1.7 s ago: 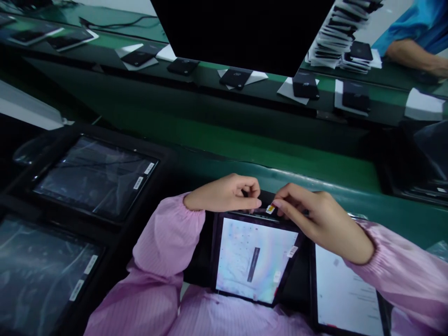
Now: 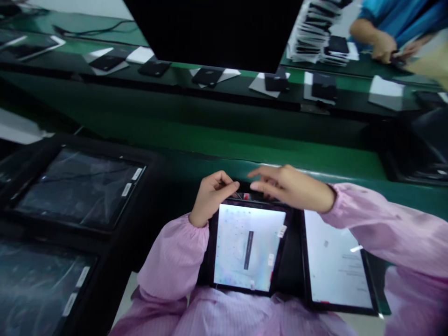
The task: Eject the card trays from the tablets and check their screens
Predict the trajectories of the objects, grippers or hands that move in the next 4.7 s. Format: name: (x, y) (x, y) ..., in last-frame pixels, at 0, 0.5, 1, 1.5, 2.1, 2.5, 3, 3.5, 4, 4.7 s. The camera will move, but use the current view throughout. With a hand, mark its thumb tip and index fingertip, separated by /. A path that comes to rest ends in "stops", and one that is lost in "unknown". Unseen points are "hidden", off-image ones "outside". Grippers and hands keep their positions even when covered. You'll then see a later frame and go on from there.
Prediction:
black tablet with lit screen: (336, 259) (336, 259) (336, 259) (349, 249) outside hidden outside outside outside outside
small black card tray: hidden (409, 247) (419, 243) (404, 216) outside outside hidden hidden hidden hidden
left hand: (240, 183)/(229, 190) (273, 158)/(261, 155) (325, 189)/(321, 195) (342, 187)/(337, 200) outside unknown
right hand: (250, 186)/(248, 183) (413, 253)/(408, 250) (429, 247)/(415, 245) (416, 221)/(412, 222) outside outside unknown

